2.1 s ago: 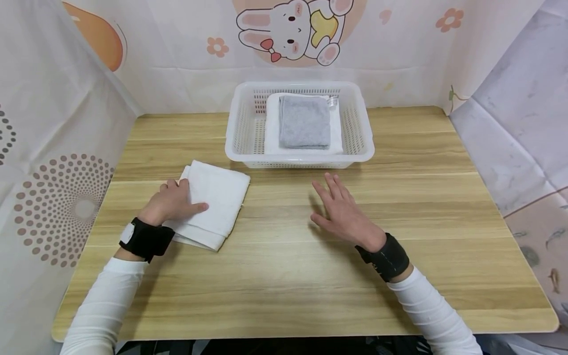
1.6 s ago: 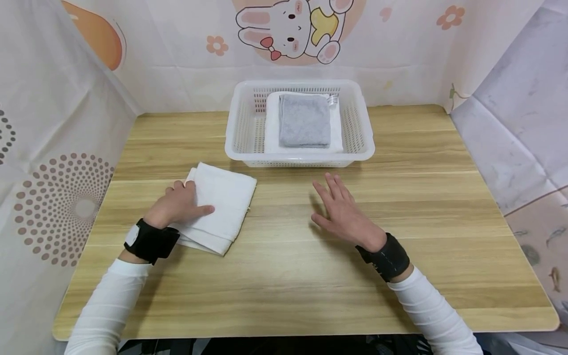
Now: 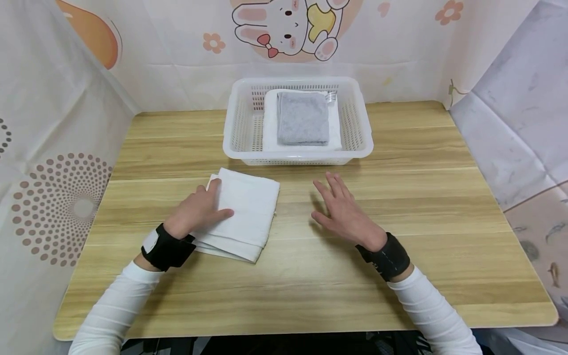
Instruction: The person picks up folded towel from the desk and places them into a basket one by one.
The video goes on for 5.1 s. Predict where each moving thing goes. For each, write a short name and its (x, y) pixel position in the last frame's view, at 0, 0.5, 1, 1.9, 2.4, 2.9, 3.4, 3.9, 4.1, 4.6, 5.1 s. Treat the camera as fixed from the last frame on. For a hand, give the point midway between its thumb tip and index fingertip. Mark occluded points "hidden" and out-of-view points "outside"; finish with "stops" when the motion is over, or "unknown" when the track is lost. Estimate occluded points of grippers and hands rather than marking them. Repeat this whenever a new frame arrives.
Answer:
folded white towel: (239, 215) (246, 217) (252, 221) (265, 226) (269, 227) (273, 228) (278, 229) (282, 230) (284, 230) stops
left hand: (227, 197) (234, 199) (241, 204) (256, 213) (260, 215) (264, 216) (267, 219) (268, 220) (270, 220) (270, 218) (269, 209)

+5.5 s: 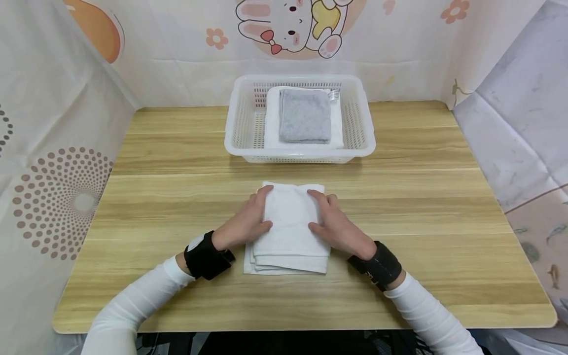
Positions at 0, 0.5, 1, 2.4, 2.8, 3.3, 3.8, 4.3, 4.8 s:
folded white towel: (288, 228) (290, 229) (291, 224) (301, 195) (304, 182) (305, 168) (306, 154) (307, 142) (309, 129)
left hand: (275, 204) (278, 207) (280, 213) (287, 185) (290, 172) (290, 156) (291, 141) (293, 129) (297, 113)
right hand: (315, 208) (316, 210) (317, 210) (332, 181) (334, 172) (336, 159) (339, 144) (339, 132) (343, 118)

